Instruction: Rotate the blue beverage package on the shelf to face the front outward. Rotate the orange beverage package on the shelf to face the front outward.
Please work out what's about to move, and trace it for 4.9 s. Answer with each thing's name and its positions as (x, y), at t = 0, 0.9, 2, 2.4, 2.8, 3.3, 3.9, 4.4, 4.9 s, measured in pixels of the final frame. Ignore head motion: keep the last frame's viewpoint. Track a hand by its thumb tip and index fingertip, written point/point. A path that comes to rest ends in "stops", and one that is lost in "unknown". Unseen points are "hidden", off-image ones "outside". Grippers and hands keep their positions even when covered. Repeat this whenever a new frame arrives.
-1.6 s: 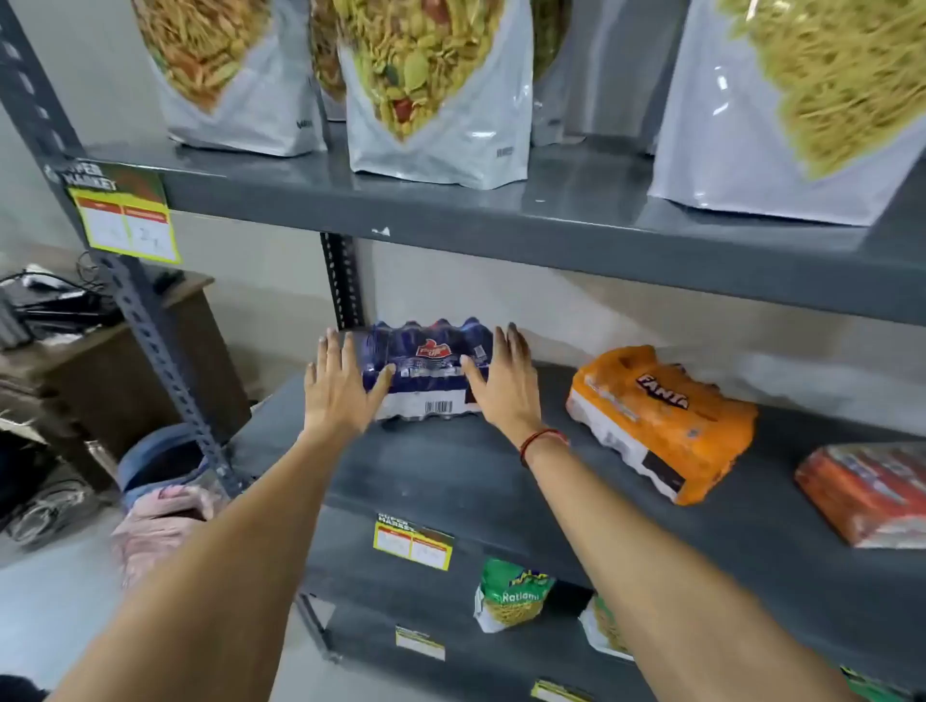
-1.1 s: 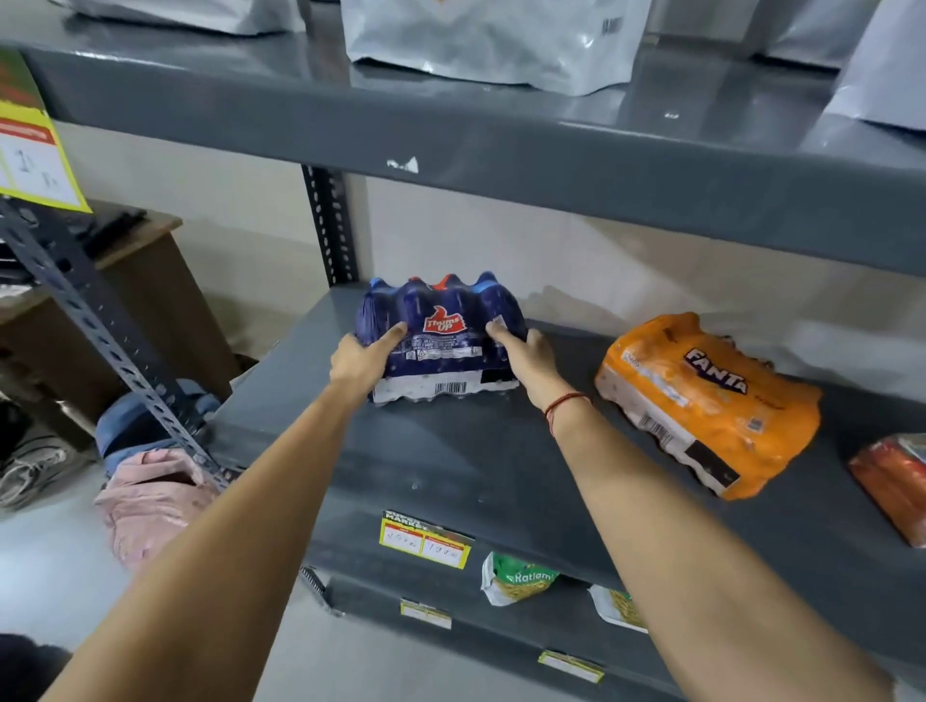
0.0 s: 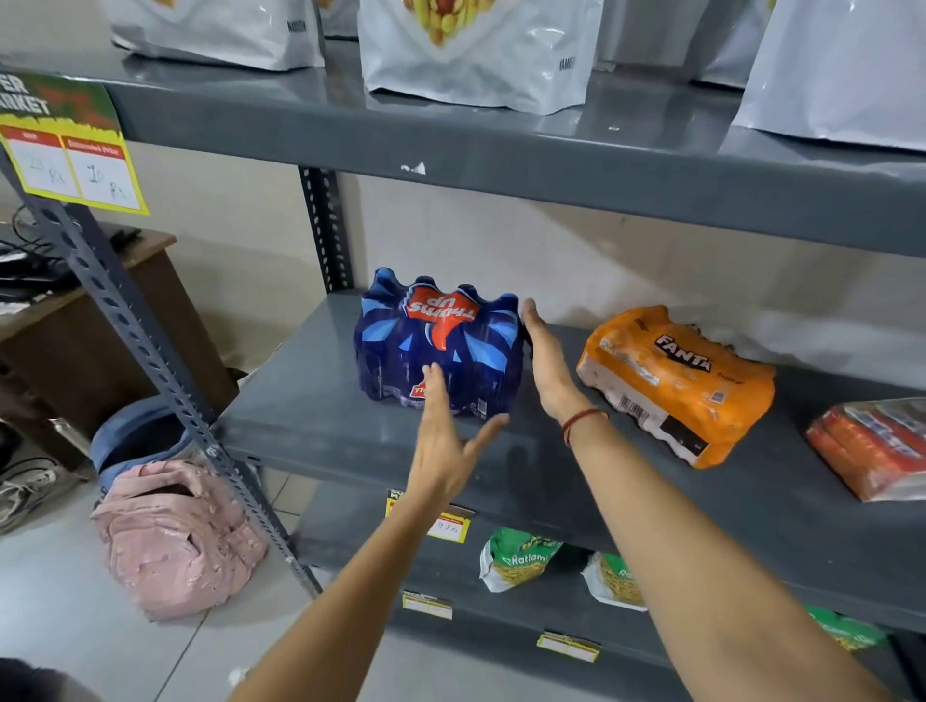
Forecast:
blue Thums Up bottle pack: (440, 346) (444, 334) (422, 346) (392, 377) (375, 389) (364, 387) stops
orange Fanta bottle pack: (676, 384) (676, 384) (676, 384) (676, 384) (676, 384) (676, 384) (680, 378) (656, 381) (655, 399)
left hand: (507, 413)/(434, 358) (401, 373)/(364, 344) (364, 347)/(354, 342) (324, 379)/(314, 368) (304, 396)/(294, 386) (596, 438)/(586, 431) (644, 339)/(601, 344) (602, 413)/(566, 385) (688, 472)/(634, 418)
right hand: (522, 299)/(510, 310) (490, 353)/(511, 340) (462, 378)/(494, 372) (431, 417)/(471, 407) (419, 440)/(460, 423) (658, 408)/(663, 406) (733, 388)/(724, 387) (707, 448)/(755, 392) (781, 387)/(766, 376)

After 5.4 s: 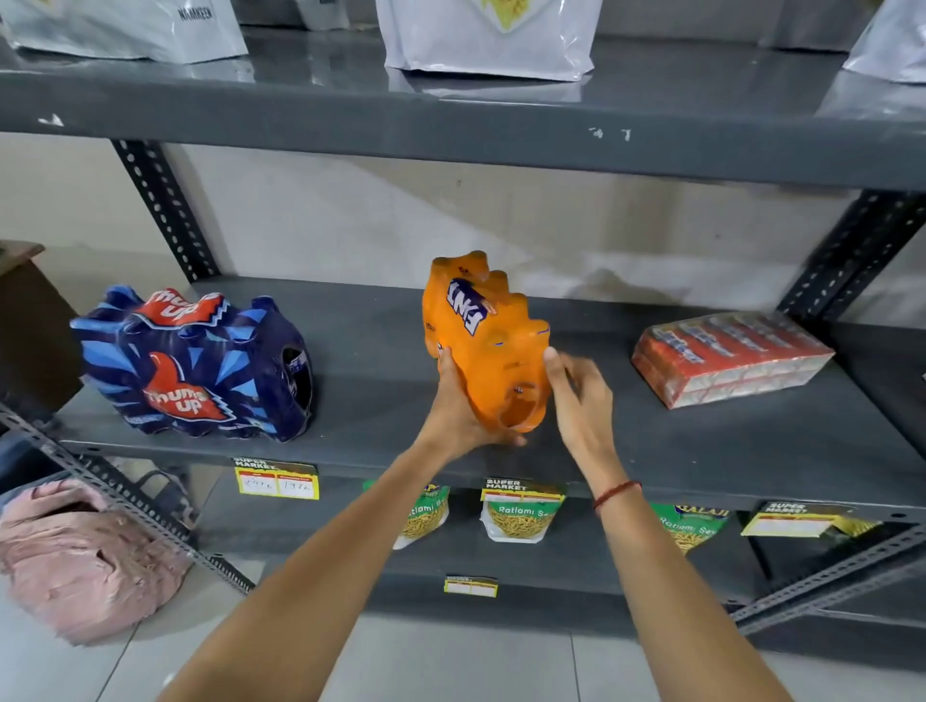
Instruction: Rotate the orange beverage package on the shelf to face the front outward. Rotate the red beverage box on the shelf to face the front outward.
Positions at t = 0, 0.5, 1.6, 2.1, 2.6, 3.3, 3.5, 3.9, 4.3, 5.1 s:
orange Fanta bottle pack: (486, 340) (482, 345) (469, 384) stops
red Maaza juice carton pack: (731, 358) (731, 358) (731, 358) (731, 358) (731, 358) (687, 359) (685, 360) (709, 359) (715, 387) (729, 388)
left hand: (529, 436)/(450, 340) (385, 380)/(376, 363) (407, 409)/(387, 387) (403, 416)/(384, 392) (398, 412)/(374, 394) (685, 350)/(664, 337) (704, 355)/(659, 350) (732, 367)/(680, 333) (705, 402)/(674, 344) (819, 462)/(777, 369)
right hand: (547, 351)/(542, 367) (470, 380)/(470, 374) (525, 401)/(555, 380) (526, 411)/(557, 387) (525, 410)/(553, 383) (791, 341)/(807, 326) (765, 328)/(810, 333) (805, 366)/(821, 363) (809, 426)/(863, 413) (851, 424)/(848, 430)

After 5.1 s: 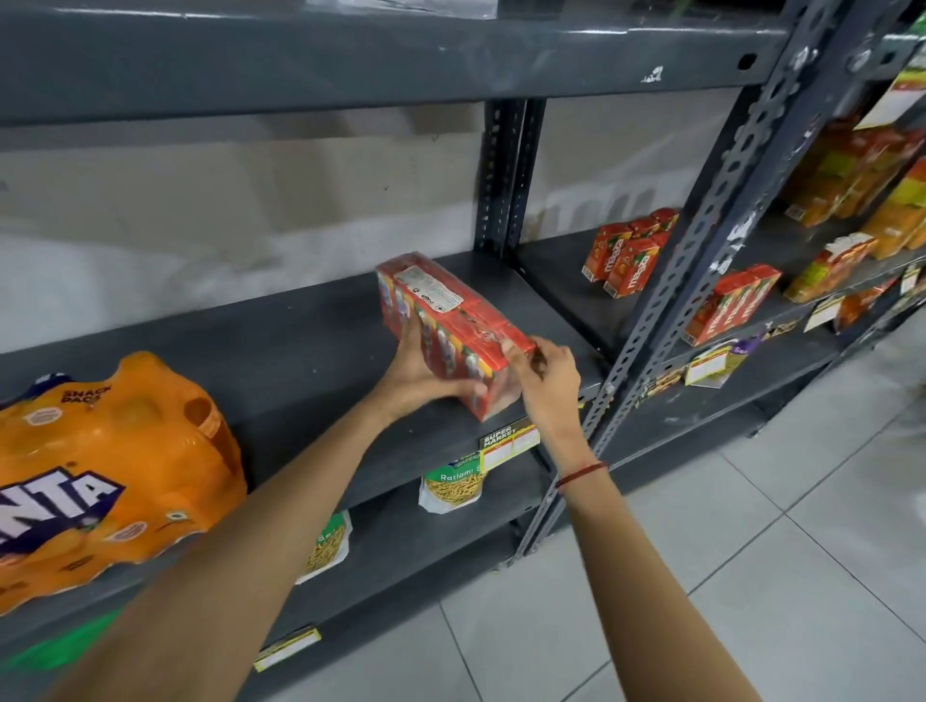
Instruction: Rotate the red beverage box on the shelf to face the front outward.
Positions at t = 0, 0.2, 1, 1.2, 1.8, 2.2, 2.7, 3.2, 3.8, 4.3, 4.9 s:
red Maaza juice carton pack: (453, 333) (441, 334) (406, 330) (402, 331) (408, 344) (419, 370) (425, 377) (433, 371) (481, 356) (488, 357) (496, 352)
left hand: (488, 393)/(446, 313) (478, 414)/(429, 327) (412, 387)/(343, 368) (379, 381)/(330, 352) (340, 391)/(329, 385) (346, 435)/(327, 418) (348, 454)/(329, 437) (363, 448)/(352, 441) (418, 419)/(410, 422) (431, 424)/(422, 425) (425, 434)/(414, 414)
right hand: (506, 346)/(514, 349) (487, 352)/(491, 370) (409, 273)/(454, 257) (418, 278)/(459, 272) (474, 336)/(490, 321) (501, 363)/(513, 342) (506, 385)/(522, 359) (520, 378)/(523, 364) (573, 349)/(571, 346) (580, 350)/(576, 346) (572, 368)/(576, 360)

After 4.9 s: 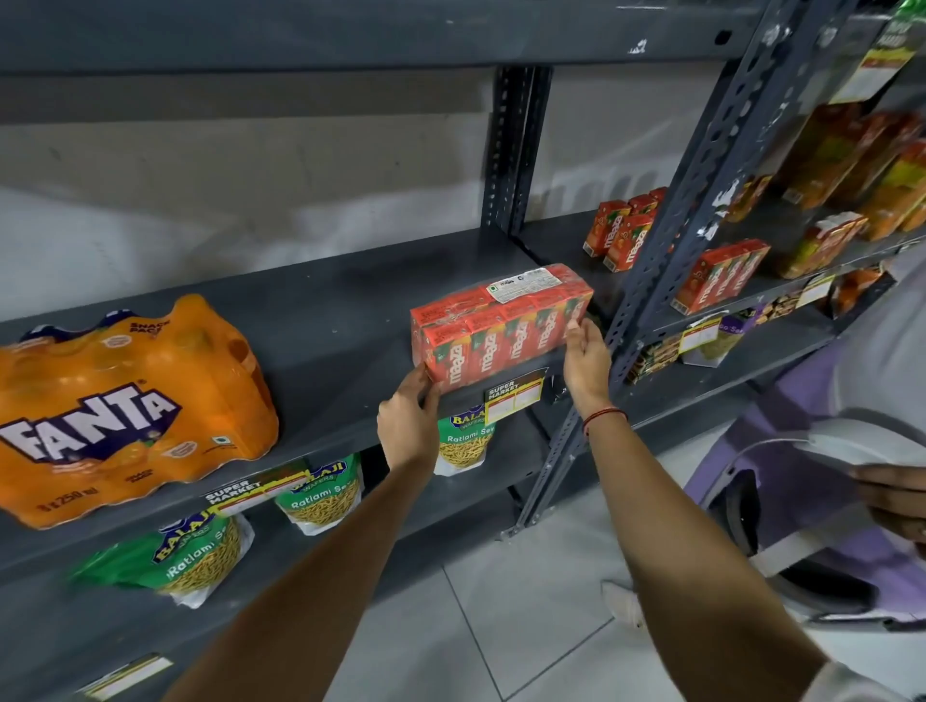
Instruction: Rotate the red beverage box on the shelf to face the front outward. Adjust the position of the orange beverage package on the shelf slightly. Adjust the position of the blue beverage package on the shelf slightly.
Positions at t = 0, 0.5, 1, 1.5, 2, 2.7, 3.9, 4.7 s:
orange Fanta bottle pack: (123, 411) (123, 411) (128, 404) (220, 379) (218, 381) (192, 388) stops
red Maaza juice carton pack: (501, 327) (527, 317) stops
left hand: (436, 381)/(426, 365) (222, 454)/(222, 443) (79, 478)/outside (153, 448)/(96, 431) (153, 454)/(94, 433) outside outside outside
right hand: (570, 327)/(574, 323) (328, 412)/(342, 395) (204, 426)/(244, 382) (290, 404)/(323, 364) (288, 404)/(323, 363) outside outside outside

